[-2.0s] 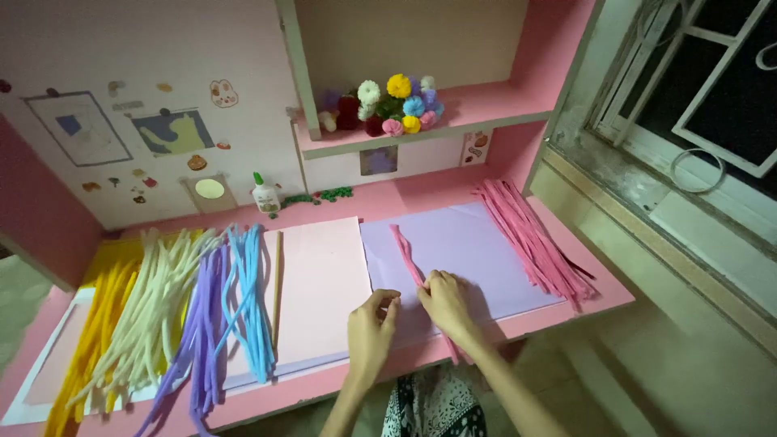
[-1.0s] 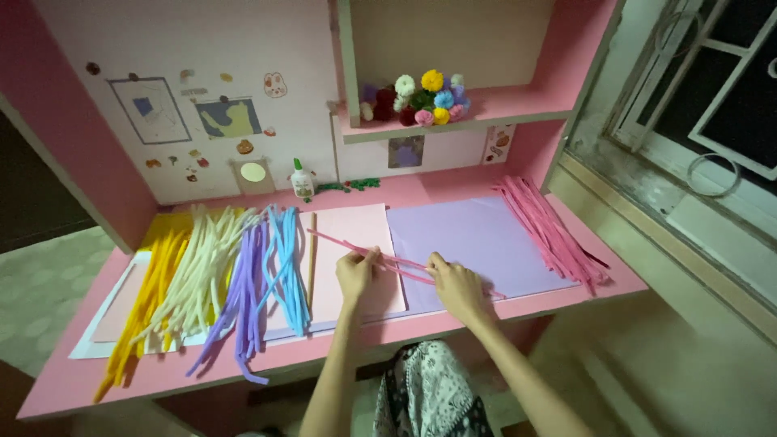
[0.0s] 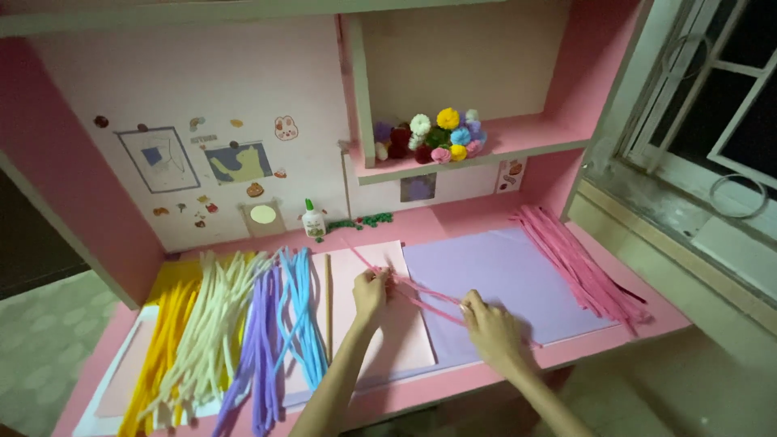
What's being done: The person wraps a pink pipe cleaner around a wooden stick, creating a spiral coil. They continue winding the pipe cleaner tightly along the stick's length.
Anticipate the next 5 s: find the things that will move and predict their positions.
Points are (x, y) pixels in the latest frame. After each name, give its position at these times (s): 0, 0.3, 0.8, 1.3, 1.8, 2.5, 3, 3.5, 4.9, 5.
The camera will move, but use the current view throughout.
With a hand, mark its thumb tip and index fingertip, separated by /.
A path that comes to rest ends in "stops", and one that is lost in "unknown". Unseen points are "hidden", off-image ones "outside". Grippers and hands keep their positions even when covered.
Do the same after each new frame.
pink pipe cleaner strand: (422, 294) (414, 292) (423, 303) (408, 267) (383, 260) (375, 262) (375, 258) (375, 261) stops
left hand: (385, 270)/(391, 279) (377, 267)/(378, 279) (387, 279)/(388, 279) (402, 258)/(404, 256) (368, 261)/(372, 264) (368, 264)/(368, 265) (368, 261)/(369, 259) (369, 261)/(369, 261) (366, 269)/(368, 279) (369, 267)/(372, 278)
right hand: (465, 310)/(469, 310) (460, 312)/(468, 310) (462, 321)/(465, 317) (415, 275)/(417, 265) (389, 259)/(387, 261) (381, 269)/(376, 266) (378, 262)/(377, 256) (377, 268)/(378, 265) (382, 263)/(375, 266) (385, 258)/(377, 264)

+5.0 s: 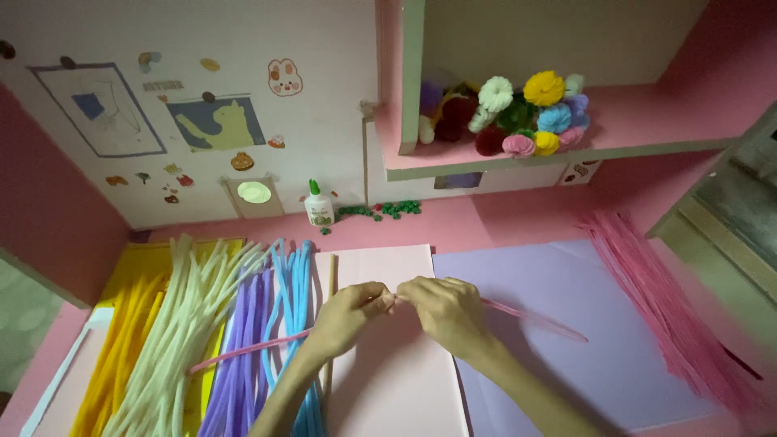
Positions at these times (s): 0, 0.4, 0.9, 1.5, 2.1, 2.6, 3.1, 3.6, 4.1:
left hand: (389, 302)/(392, 316) (405, 302)/(404, 299) (393, 289)/(388, 316) (395, 293)/(394, 294) (386, 298)/(377, 307) (388, 290)/(385, 298) (386, 296)/(378, 300) (391, 297)/(380, 301) (371, 300)/(374, 313)
right hand: (414, 291)/(401, 299) (412, 298)/(418, 310) (400, 300)/(401, 303) (410, 295)/(411, 303) (397, 297)/(401, 301) (403, 297)/(408, 303) (396, 306)/(403, 308) (402, 303)/(413, 311) (409, 309)/(397, 308)

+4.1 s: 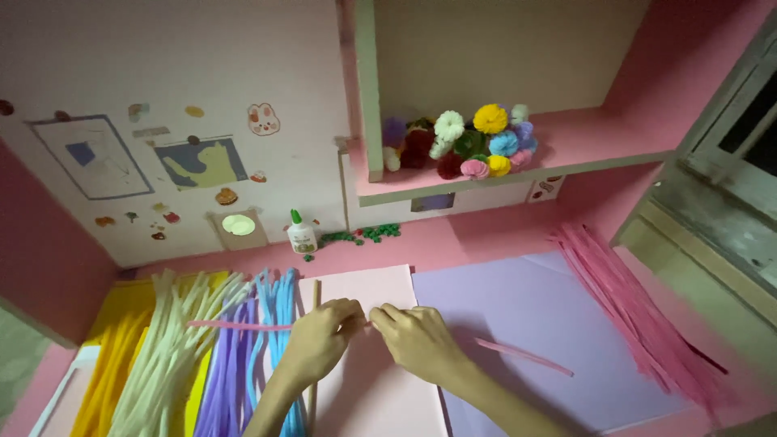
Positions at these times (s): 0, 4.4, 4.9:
pink pipe cleaner strand: (367, 324) (390, 331) (389, 332)
left hand: (355, 319)/(358, 331) (383, 341)/(379, 336) (374, 344)/(379, 337)

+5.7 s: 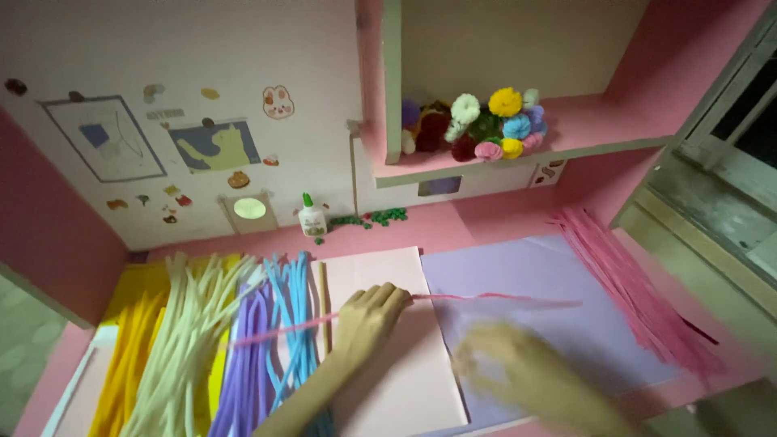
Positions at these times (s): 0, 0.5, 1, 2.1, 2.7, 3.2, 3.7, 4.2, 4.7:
pink pipe cleaner strand: (413, 297) (407, 288) (408, 296) (486, 259) (555, 304) (554, 319) (559, 318) (544, 314) (542, 320)
wooden stick: (327, 328) (327, 328) (327, 328) (327, 328) (327, 328) (324, 346) (328, 342) (358, 306) (366, 304)
left hand: (410, 302)/(405, 303) (400, 289)/(399, 293) (396, 289)/(396, 297) (375, 290)/(376, 296) (392, 307)/(396, 314) (316, 305)/(321, 314) (324, 313)/(323, 317) (375, 292)/(388, 276) (396, 286)/(395, 285)
right hand: (453, 317)/(447, 309) (411, 283)/(414, 292) (414, 299)/(412, 293) (501, 261)/(500, 259) (429, 307)/(424, 293) (421, 281)/(412, 275) (427, 275)/(417, 276) (413, 285)/(408, 291) (405, 297)/(399, 298)

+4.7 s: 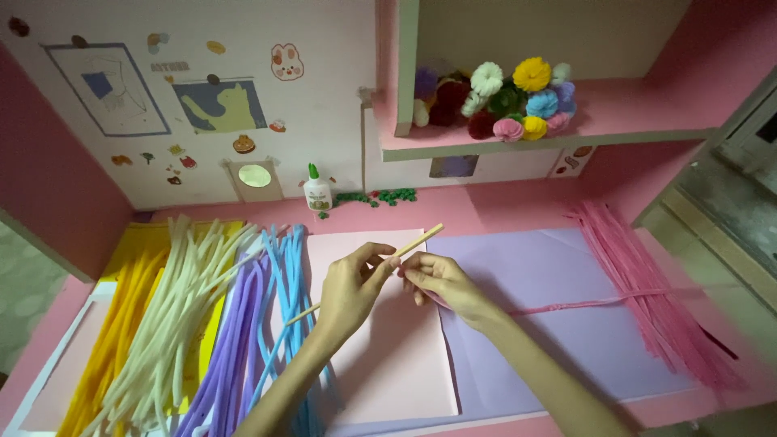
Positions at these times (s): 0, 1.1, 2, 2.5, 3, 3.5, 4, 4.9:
pink pipe cleaner strand: (549, 308) (554, 298) (568, 286) (560, 293) (556, 292) (556, 292) (556, 294) (554, 299)
wooden stick: (363, 274) (384, 288) (372, 286) (364, 288) (364, 286) (371, 281) (371, 279) (373, 305)
left hand: (396, 258)/(396, 258) (401, 288)/(398, 291) (395, 286)/(389, 292) (395, 273)/(389, 282) (392, 264)/(390, 270) (386, 265)/(387, 270) (382, 264)/(385, 271) (396, 292)/(393, 300)
right hand: (406, 272)/(399, 273) (414, 291)/(414, 300) (415, 277)/(417, 277) (410, 269)/(407, 273) (404, 268)/(400, 271) (404, 270)/(397, 270) (406, 273)/(404, 273) (409, 299)/(411, 297)

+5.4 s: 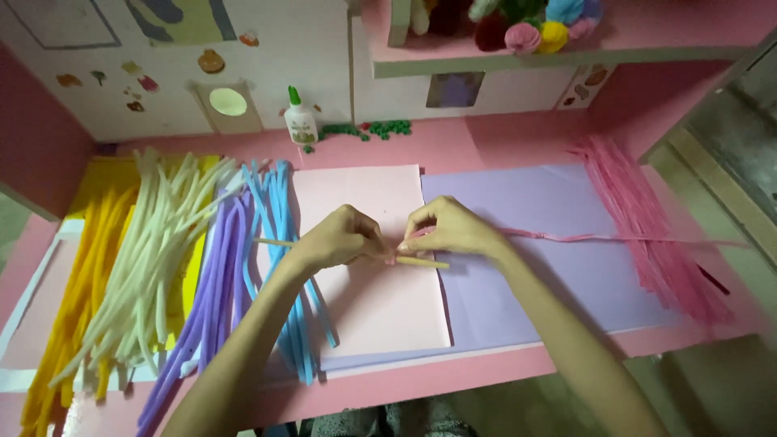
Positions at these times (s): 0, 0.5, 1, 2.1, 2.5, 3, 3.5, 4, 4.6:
pink pipe cleaner strand: (552, 238) (540, 233) (541, 229) (549, 226) (545, 227) (542, 227) (541, 229) (540, 234) (536, 233)
wooden stick: (352, 252) (351, 247) (346, 237) (343, 233) (344, 233) (342, 228) (350, 221) (357, 222) (357, 253)
left hand: (385, 252)/(384, 256) (386, 245)/(390, 247) (378, 233)/(385, 232) (378, 223)/(380, 224) (375, 223)/(378, 224) (379, 210)/(375, 213) (369, 204)/(371, 208) (371, 211)/(369, 222) (377, 248)/(375, 254)
right hand: (404, 252)/(407, 249) (407, 234)/(407, 233) (405, 221)/(402, 221) (405, 218)/(399, 219) (406, 219)/(398, 220) (398, 215)/(389, 213) (399, 215)/(391, 208) (399, 218)/(394, 211) (394, 248)/(395, 239)

